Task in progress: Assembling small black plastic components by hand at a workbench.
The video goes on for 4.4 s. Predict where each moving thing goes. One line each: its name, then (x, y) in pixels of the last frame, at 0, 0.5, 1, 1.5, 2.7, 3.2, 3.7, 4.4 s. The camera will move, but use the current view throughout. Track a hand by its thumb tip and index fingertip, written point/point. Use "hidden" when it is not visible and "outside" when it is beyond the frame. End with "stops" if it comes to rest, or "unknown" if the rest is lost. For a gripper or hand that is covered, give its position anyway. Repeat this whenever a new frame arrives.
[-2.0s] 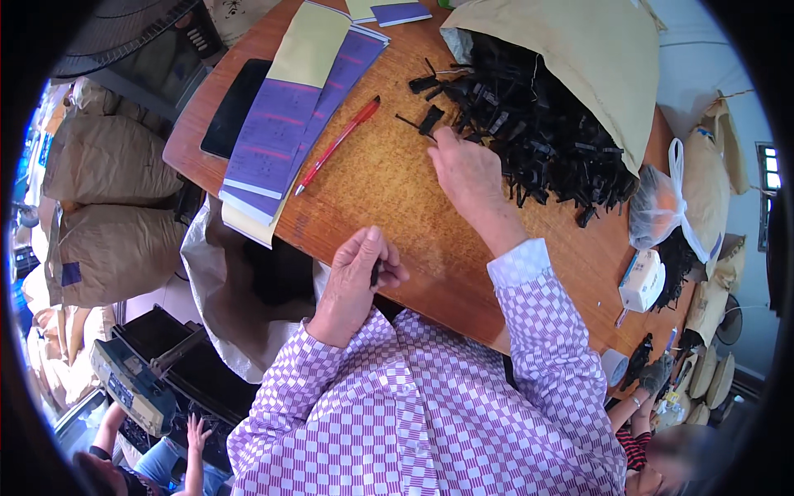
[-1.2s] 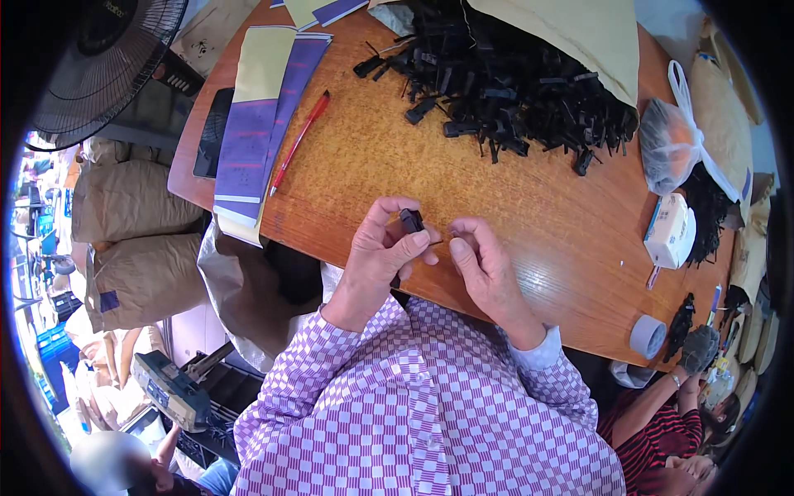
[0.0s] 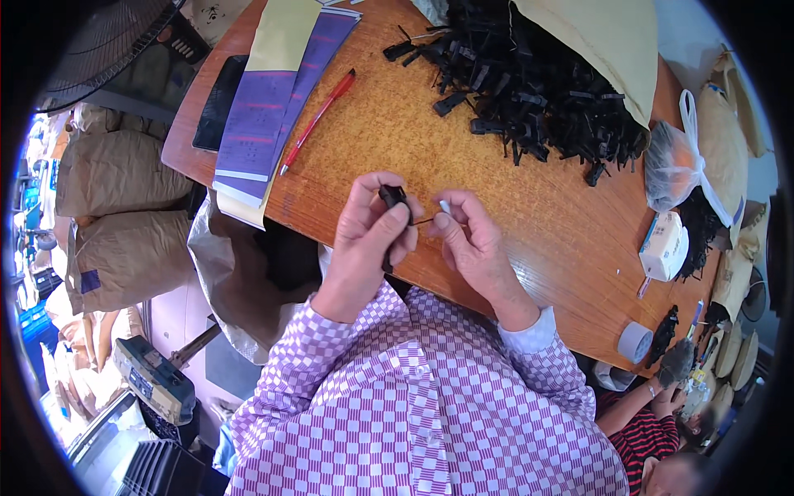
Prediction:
small metal blade: (444, 207) (486, 216) hidden hidden (391, 289) (410, 279) (355, 252) (536, 166)
black plastic part: (387, 264) (419, 283) hidden hidden hidden hidden hidden hidden
black plastic part: (395, 201) (440, 238) (449, 218) (418, 194) (403, 247) (423, 238) (373, 215) hidden
left hand: (400, 208)/(401, 185) (452, 236)/(468, 213) (447, 247)/(453, 208) (405, 225)/(402, 193) (385, 300)/(385, 268) (395, 300)/(396, 275) (332, 273)/(323, 250) (291, 262)/(278, 245)
right hand: (442, 216)/(435, 206) (470, 235)/(462, 224) (453, 223)/(442, 216) (417, 206)/(404, 200) (395, 296)/(382, 282) (411, 280)/(399, 267) (361, 253)/(350, 246) (523, 168)/(529, 152)

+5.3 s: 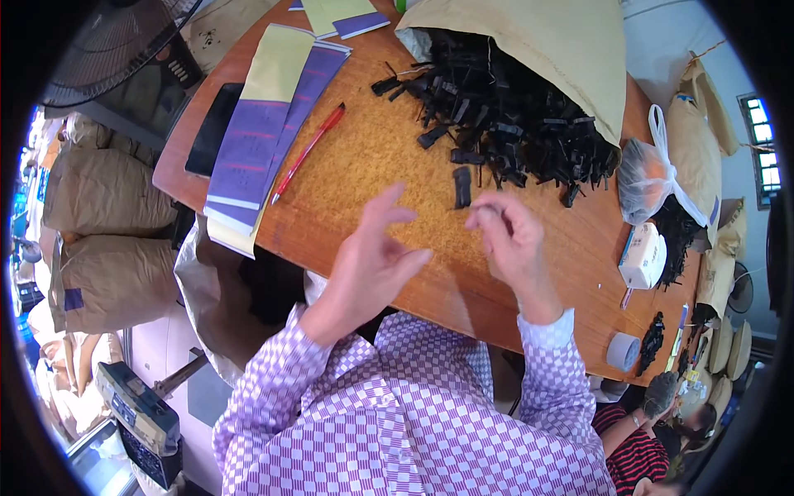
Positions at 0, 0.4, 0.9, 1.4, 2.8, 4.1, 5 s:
small metal blade: (491, 212) (454, 263) (436, 266) hidden (469, 269) hidden (485, 256)
black plastic part: (463, 187) (436, 258) (424, 263) (443, 264) (459, 264) (394, 282) (436, 270)
black plastic part: (466, 156) (466, 156) (466, 156) (466, 156) (466, 156) (461, 159) (475, 258)
left hand: (414, 251)/(397, 193) (440, 280)/(445, 233) (434, 275)/(432, 255) (438, 270)/(446, 254) (456, 275)/(469, 245) (400, 248)/(407, 250) (473, 278)/(476, 243)
right hand: (483, 211)/(477, 208) (447, 273)/(447, 266) (443, 270)/(437, 268) (447, 267)/(446, 272) (476, 275)/(459, 257) (461, 167)/(469, 154) (491, 261)/(468, 247)

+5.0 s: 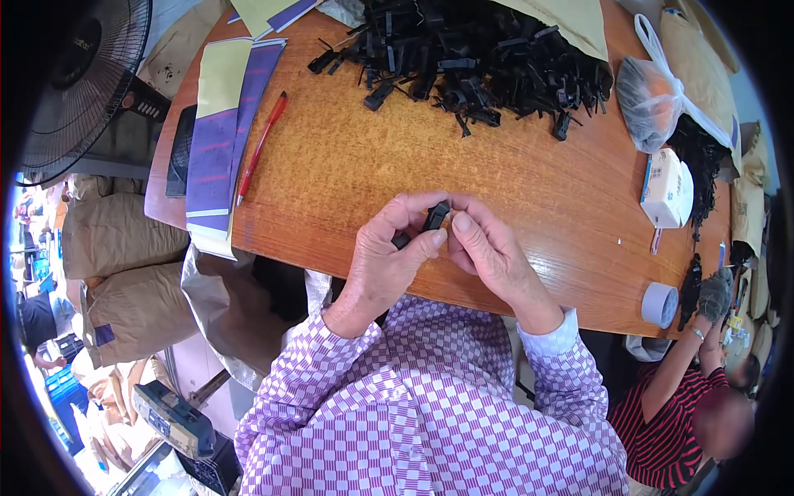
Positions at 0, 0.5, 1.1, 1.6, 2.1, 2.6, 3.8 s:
small metal blade: (454, 213) (422, 204) (436, 199) (422, 198) (408, 197) hidden hidden
black plastic part: (401, 239) hidden hidden (405, 260) hidden hidden hidden
black plastic part: (437, 217) (411, 206) (366, 185) (414, 198) (394, 212) (361, 232) (279, 277)
left hand: (445, 240)/(442, 200) (407, 219)/(413, 186) (375, 197)/(365, 168) (409, 209)/(419, 185) (404, 234)/(391, 193) (381, 246)/(369, 213) (305, 273)/(296, 259)
right hand: (458, 217)/(436, 206) (415, 209)/(408, 192) (421, 201)/(419, 195) (429, 196)/(432, 193) (399, 217)/(397, 203) (397, 232)/(399, 242) (375, 180)/(372, 161)

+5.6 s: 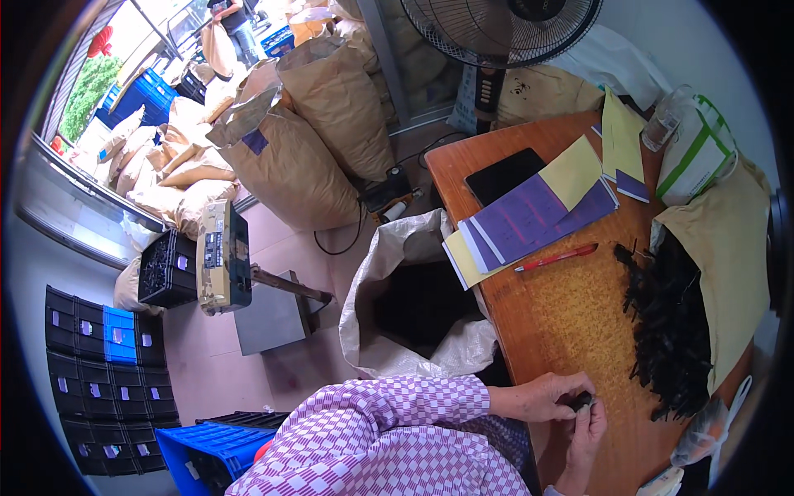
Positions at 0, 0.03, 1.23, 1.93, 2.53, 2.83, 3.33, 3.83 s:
small metal blade: hidden hidden (570, 412) (588, 406) (586, 404) (578, 417) (565, 417) hidden
black plastic part: (579, 401) (580, 400) (578, 410) (578, 377) (573, 405) (572, 416) (573, 412) (569, 387)
left hand: (573, 417)/(591, 393) (573, 416)/(591, 392) (562, 416)/(584, 404) (571, 382)/(583, 362) (561, 407)/(578, 391) (552, 427)/(575, 411) (555, 419)/(570, 409) (566, 392)/(567, 388)
right hand: (583, 408)/(579, 401) (584, 407)/(579, 399) (572, 418)/(573, 402) (580, 405)/(580, 393) (576, 408)/(570, 405) (565, 419)/(561, 416) (566, 423)/(559, 420) (590, 394)/(592, 393)

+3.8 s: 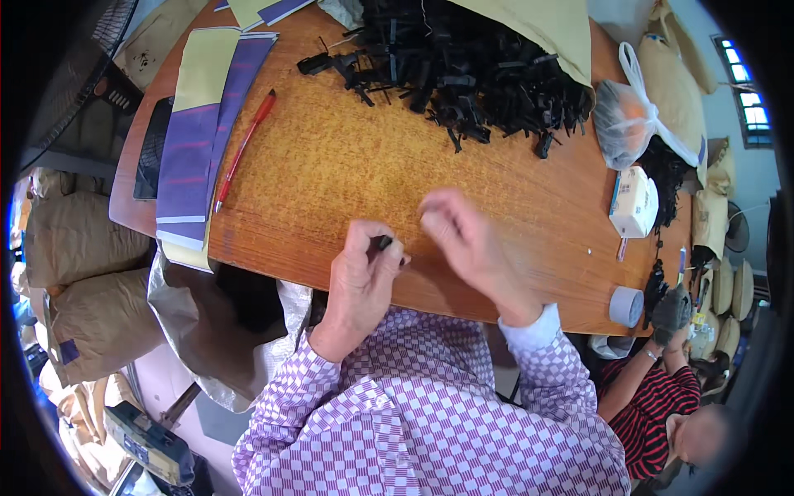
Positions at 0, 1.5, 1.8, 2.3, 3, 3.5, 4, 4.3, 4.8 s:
small metal blade: hidden (459, 251) (430, 247) (428, 243) (481, 240) (435, 242) (391, 247) (379, 250) (412, 248)
black plastic part: (381, 244) (423, 267) (424, 273) (425, 284) (427, 300) hidden hidden hidden hidden
black plastic part: hidden (441, 243) (418, 248) (416, 247) (457, 265) (418, 246) (386, 244) (379, 248) (255, 288)
left hand: (392, 244)/(388, 240) (452, 258)/(447, 226) (426, 261)/(422, 228) (418, 253)/(418, 228) (459, 261)/(471, 236) (418, 261)/(428, 228) (385, 257)/(389, 224) (375, 259)/(383, 230) (251, 289)/(247, 267)
right hand: (425, 215)/(431, 208) (467, 252)/(459, 247) (435, 253)/(432, 250) (425, 248)/(424, 244) (466, 256)/(455, 244) (438, 249)/(422, 234) (396, 255)/(386, 229) (384, 257)/(373, 233) (492, 160)/(508, 156)

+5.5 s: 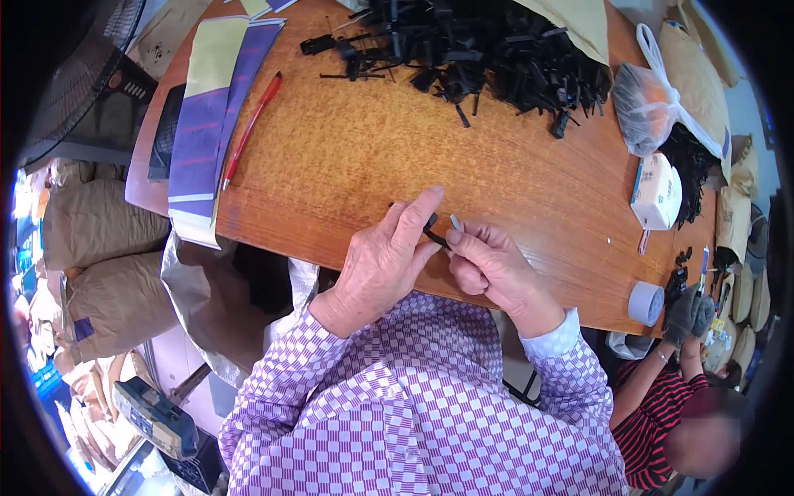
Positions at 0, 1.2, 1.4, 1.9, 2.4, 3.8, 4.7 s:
small metal blade: (457, 224) (415, 223) (422, 224) (441, 217) (417, 201) hidden (468, 117)
black plastic part: (432, 229) (412, 220) (419, 220) (393, 205) (394, 228) (356, 243) hidden
left hand: (424, 247)/(433, 185) (407, 232)/(414, 201) (414, 234)/(422, 204) (394, 214)/(391, 180) (376, 226)/(390, 198) (365, 251)/(355, 230) (399, 224)/(401, 188)
right hand: (453, 233)/(452, 249) (421, 228)/(408, 210) (427, 227)/(415, 207) (436, 225)/(427, 208) (406, 220)/(398, 206) (410, 217)/(408, 201) (460, 124)/(461, 117)

